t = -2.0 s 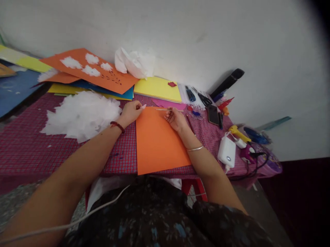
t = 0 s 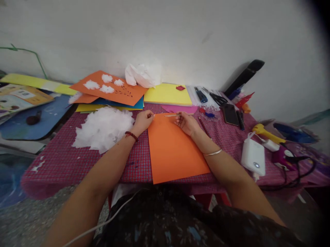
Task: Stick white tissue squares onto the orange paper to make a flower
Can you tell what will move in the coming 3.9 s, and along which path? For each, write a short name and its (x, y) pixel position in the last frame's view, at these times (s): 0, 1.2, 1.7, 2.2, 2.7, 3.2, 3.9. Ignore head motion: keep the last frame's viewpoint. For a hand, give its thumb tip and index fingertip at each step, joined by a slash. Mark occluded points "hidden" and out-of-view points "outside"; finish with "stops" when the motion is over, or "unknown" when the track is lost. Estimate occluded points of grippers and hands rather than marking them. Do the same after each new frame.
thin wooden-handled brush: (174, 115) (179, 114) (182, 110) (183, 105) (177, 105) (176, 103) (162, 97)
small white tissue square: (154, 115) hidden (174, 113) (174, 113) (173, 114) (174, 113) (154, 110)
left hand: (153, 116)/(153, 118) (176, 92)/(176, 92) (150, 117)/(150, 118) (153, 113)/(149, 120) (153, 114)/(151, 121) (153, 115)/(150, 120) (150, 110)/(149, 113)
right hand: (179, 111)/(178, 112) (184, 108)/(180, 111) (188, 108)/(187, 109) (180, 113)/(180, 112) (176, 113)/(176, 112) (176, 111)/(176, 111) (163, 105)/(162, 105)

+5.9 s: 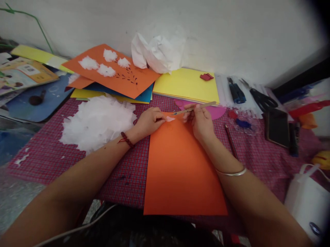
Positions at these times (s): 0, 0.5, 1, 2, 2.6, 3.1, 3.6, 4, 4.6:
thin wooden-handled brush: (195, 108) (192, 106) (190, 106) (188, 107) (188, 107) (186, 107) (197, 108) (192, 108) (189, 109)
right hand: (197, 101)/(186, 108) (188, 102)/(185, 108) (186, 102)/(184, 109) (184, 103)/(182, 111) (183, 103)/(182, 111) (182, 105)/(180, 111) (192, 102)/(191, 110) (188, 103)/(186, 111) (182, 104)/(182, 111)

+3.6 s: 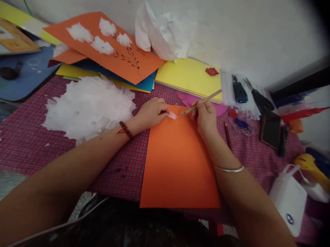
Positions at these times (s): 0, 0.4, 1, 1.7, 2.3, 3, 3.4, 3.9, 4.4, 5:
thin wooden-handled brush: (202, 102) (197, 101) (193, 102) (199, 102) (195, 103) (195, 102) (197, 102) (195, 103) (194, 103) (192, 104)
right hand: (199, 95)/(194, 105) (194, 95)/(190, 104) (188, 96)/(186, 104) (194, 95)/(192, 104) (190, 97)/(188, 106) (188, 97)/(186, 105) (193, 95)/(189, 105) (190, 97)/(188, 105) (189, 98)/(187, 106) (186, 100)/(184, 106)

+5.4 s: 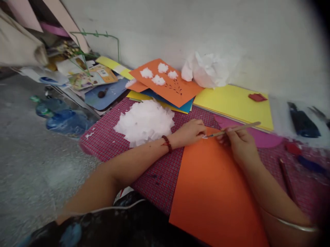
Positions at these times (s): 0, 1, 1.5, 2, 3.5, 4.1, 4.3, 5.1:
thin wooden-handled brush: (232, 130) (244, 128) (248, 129) (248, 130) (242, 130) (256, 129) (255, 130) (244, 131)
small white tissue square: hidden hidden (203, 132) (204, 122) (205, 121) (219, 136) (218, 134) (215, 139)
left hand: (204, 134)/(204, 138) (172, 111)/(172, 113) (200, 129)/(201, 131) (201, 120)/(201, 121) (203, 120)/(202, 121) (214, 133)/(214, 135) (214, 130)/(216, 133) (211, 137)/(213, 140)
right hand: (223, 128)/(223, 133) (238, 121)/(235, 128) (243, 120)/(238, 127) (240, 122)/(237, 130) (231, 125)/(230, 130) (248, 121)/(244, 128) (251, 122)/(243, 128) (236, 124)/(234, 131)

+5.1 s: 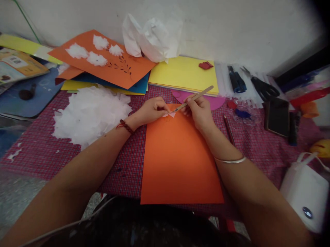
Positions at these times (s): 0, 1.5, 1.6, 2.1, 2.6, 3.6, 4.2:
small white tissue square: (172, 114) (169, 115) (167, 114) (170, 117) (170, 116) (165, 114) (167, 114)
left hand: (168, 114)/(170, 116) (166, 113)/(169, 115) (165, 110)/(169, 111) (170, 119)/(171, 115) (167, 115)/(164, 115) (162, 110)/(168, 115) (162, 111)/(166, 115)

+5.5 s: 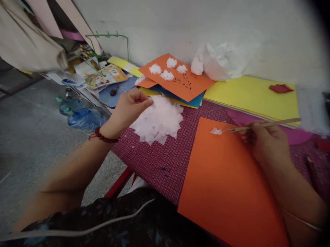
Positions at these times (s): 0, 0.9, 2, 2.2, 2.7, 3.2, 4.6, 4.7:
thin wooden-handled brush: (263, 125) (260, 131) (278, 125) (272, 127) (264, 128) stops
small white tissue square: (154, 101) (231, 136) (228, 133) (225, 133) (225, 134) (225, 135) (219, 132) (219, 132)
left hand: (151, 102)/(149, 106) (236, 136)/(223, 131) (222, 130)/(219, 134) (220, 132)/(218, 135) (221, 132)/(219, 136) (225, 132)/(220, 136) (214, 128)/(211, 132) (217, 128)/(211, 132)
right hand: (248, 123)/(248, 127) (244, 129)/(240, 127) (273, 115)/(252, 120) (275, 113)/(250, 125) (257, 116)/(244, 129) (254, 117)/(241, 129) (255, 116)/(244, 128) (255, 116)/(243, 128)

